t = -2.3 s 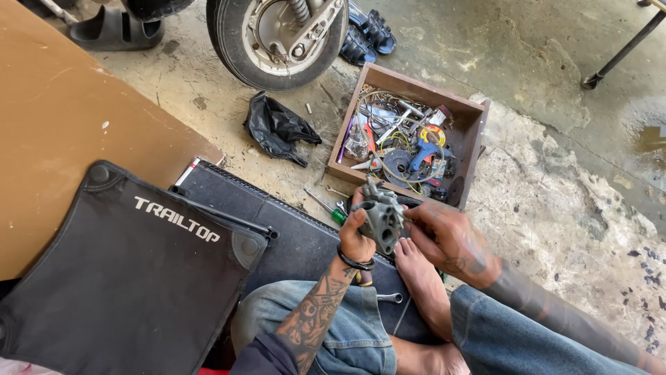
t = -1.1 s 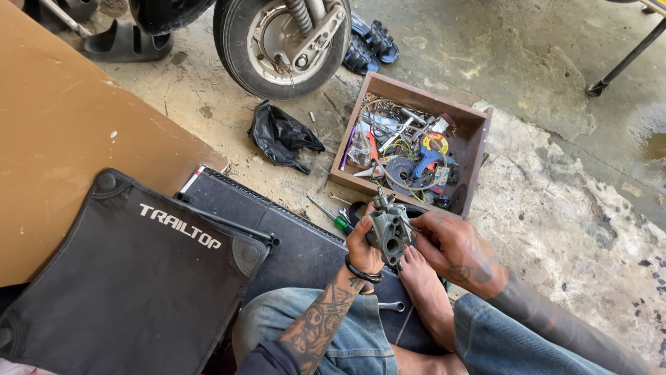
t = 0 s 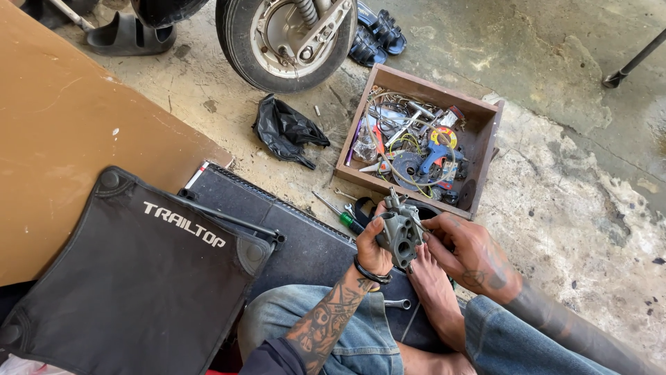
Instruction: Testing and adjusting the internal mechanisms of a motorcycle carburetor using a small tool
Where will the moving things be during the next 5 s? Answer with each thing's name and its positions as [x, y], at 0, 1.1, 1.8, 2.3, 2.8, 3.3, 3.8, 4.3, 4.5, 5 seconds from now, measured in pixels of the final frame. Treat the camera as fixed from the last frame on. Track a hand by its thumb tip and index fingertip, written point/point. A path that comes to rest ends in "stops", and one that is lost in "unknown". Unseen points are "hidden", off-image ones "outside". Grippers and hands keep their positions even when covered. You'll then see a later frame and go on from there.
grey metal carburetor: [401, 231] [398, 232] [386, 226] [394, 230] [399, 232] [405, 239] stops
thin metal hand tool: [424, 229] [427, 234] [429, 235] [422, 225] [428, 221] [481, 242] [483, 240] [477, 241] [477, 241] [474, 236]
left hand: [378, 219]/[396, 202] [374, 221]/[397, 193] [351, 207]/[400, 190] [366, 214]/[404, 198] [373, 215]/[409, 198] [383, 221]/[414, 206] [380, 223]/[408, 207] [385, 221]/[410, 208] [383, 218]/[411, 205] [381, 222]/[407, 204]
right hand: [429, 239]/[426, 227] [430, 242]/[426, 235] [433, 243]/[424, 230] [434, 227]/[421, 222] [437, 227]/[427, 227] [438, 242]/[428, 242] [438, 241]/[426, 239] [445, 235]/[436, 236] [443, 235]/[433, 237] [439, 226]/[434, 234]

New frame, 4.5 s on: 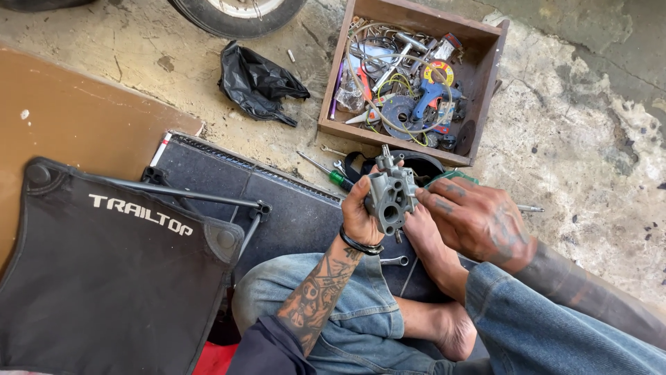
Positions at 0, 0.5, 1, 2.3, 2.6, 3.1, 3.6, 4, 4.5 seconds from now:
grey metal carburetor: [392, 194] [390, 194] [368, 186] [381, 191] stops
thin metal hand tool: [468, 201] [465, 195] [413, 203] [408, 192] [399, 194] stops
left hand: [365, 177]/[396, 159] [363, 182]/[392, 158] [328, 173]/[381, 145] [354, 197]/[376, 149] [349, 196]/[363, 146] [345, 198]/[364, 148] [354, 199]/[371, 150] stops
right hand: [430, 197]/[419, 199] [425, 187]/[420, 195] [424, 206]/[412, 200] [409, 200]/[410, 201] [406, 205]/[408, 206] [406, 201]/[407, 202] [408, 198]/[410, 202] stops

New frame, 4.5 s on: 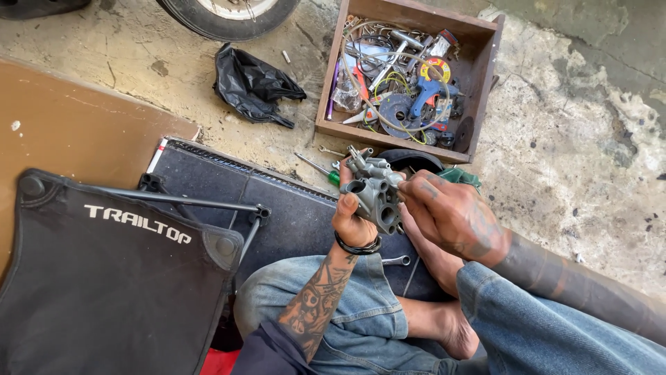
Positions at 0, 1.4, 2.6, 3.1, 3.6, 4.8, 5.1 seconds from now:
thin metal hand tool: [399, 191] [396, 203] [406, 189] [408, 190] [417, 190] [407, 191] [403, 197]
left hand: [347, 198]/[364, 153] [334, 191]/[362, 154] [343, 200]/[388, 157] [353, 206]/[387, 156] [354, 201]/[389, 153] [336, 177]/[385, 156] [323, 179]/[375, 151]
right hand: [404, 194]/[408, 202] [402, 208]/[403, 208] [419, 188]/[412, 189] [418, 191]/[411, 191] [425, 195]/[419, 191] [413, 193]/[412, 193] [409, 202]/[408, 202]

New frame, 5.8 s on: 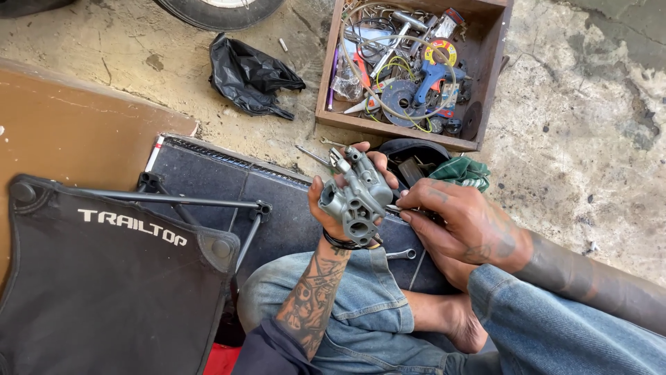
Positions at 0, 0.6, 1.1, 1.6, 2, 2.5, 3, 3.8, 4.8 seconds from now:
grey metal carburetor: [356, 197] [376, 201] [378, 199] [372, 198] [377, 200] [380, 203] [383, 203] [385, 196] [388, 200]
thin metal hand tool: [396, 209] [457, 175] [460, 175] [418, 183] [412, 183] [411, 185] [413, 186] [415, 196] [416, 197]
left hand: [314, 176]/[367, 145] [338, 178]/[393, 155] [347, 175]/[395, 151] [338, 172]/[392, 154] [342, 175]/[395, 155] [347, 179]/[397, 158] [352, 179]/[398, 157] [363, 202]/[381, 148] [362, 192]/[395, 151]
right hand: [409, 215]/[402, 213] [412, 195]/[397, 195] [424, 199]/[412, 185] [427, 195]/[420, 180] [422, 192]/[415, 181] [424, 194]/[417, 182] [431, 195]/[420, 183] [416, 202]/[416, 192] [425, 199]/[416, 194]

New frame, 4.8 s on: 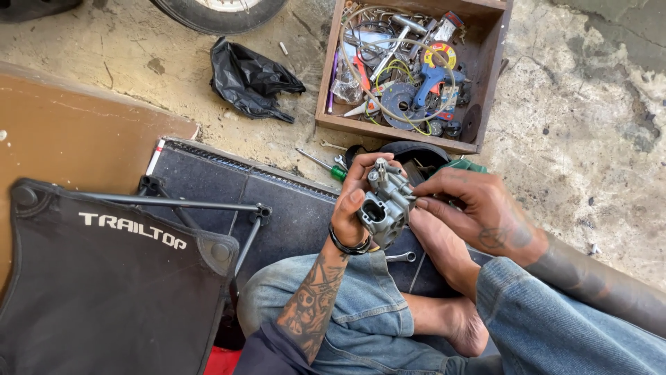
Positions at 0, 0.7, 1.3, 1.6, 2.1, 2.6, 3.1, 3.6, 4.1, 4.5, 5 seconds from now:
grey metal carburetor: [385, 202] [372, 197] [342, 182] [343, 181] [338, 175] [318, 168] [311, 149] [311, 172] [310, 201] [309, 195] [314, 181]
thin metal hand tool: [413, 198] [417, 185] [459, 250] [463, 246] [459, 249] [479, 227] [499, 229] hidden hidden hidden hidden
left hand: [359, 194]/[392, 154] [338, 181]/[375, 151] [304, 166]/[340, 137] [304, 166]/[336, 137] [300, 160]/[332, 132] [279, 156]/[309, 126] [274, 138]/[295, 115] [270, 158]/[299, 141] [263, 188]/[295, 167] [260, 184]/[296, 156] [272, 169]/[300, 142]
right hand: [421, 200]/[412, 195] [426, 187]/[420, 183] [403, 207]/[404, 195] [404, 206]/[404, 193] [402, 205]/[404, 195] [467, 242]/[480, 253] [410, 209]/[400, 191] [411, 222]/[398, 206] [415, 235]/[404, 220] [376, 264]/[448, 181] [467, 112]/[482, 104]

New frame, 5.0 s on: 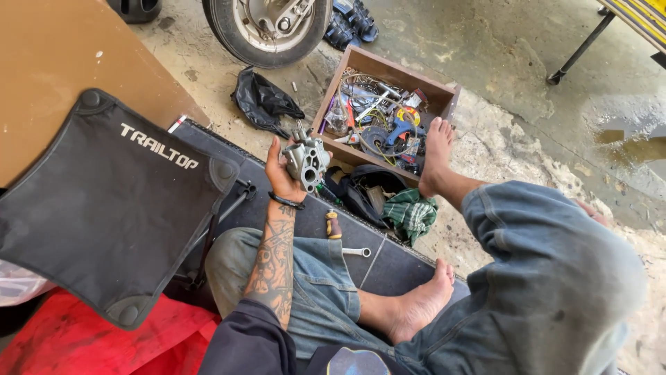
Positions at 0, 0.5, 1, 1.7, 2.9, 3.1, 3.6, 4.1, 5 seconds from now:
grey metal carburetor: [306, 159] [313, 161] [321, 164] [332, 141] [327, 144] [325, 144] [320, 133] [305, 141] [312, 132]
thin metal hand tool: hidden hidden hidden hidden [334, 126] [328, 124] [335, 114] [341, 116] [387, 118]
left hand: [275, 139]/[301, 128] [286, 141]/[312, 136] [296, 140]/[323, 138] [306, 112]/[325, 118] [301, 127]/[325, 118] [302, 126]/[320, 120] [300, 125]/[303, 115] [275, 129]/[294, 113] [293, 124]/[295, 114]
right hand: [429, 126]/[444, 133] [452, 116]/[458, 122] [448, 117]/[453, 123] [439, 129]/[450, 131] [338, 127]/[338, 124] [330, 127]/[330, 123] [337, 130]/[337, 128] [344, 117]/[337, 120] [332, 123]/[324, 121]

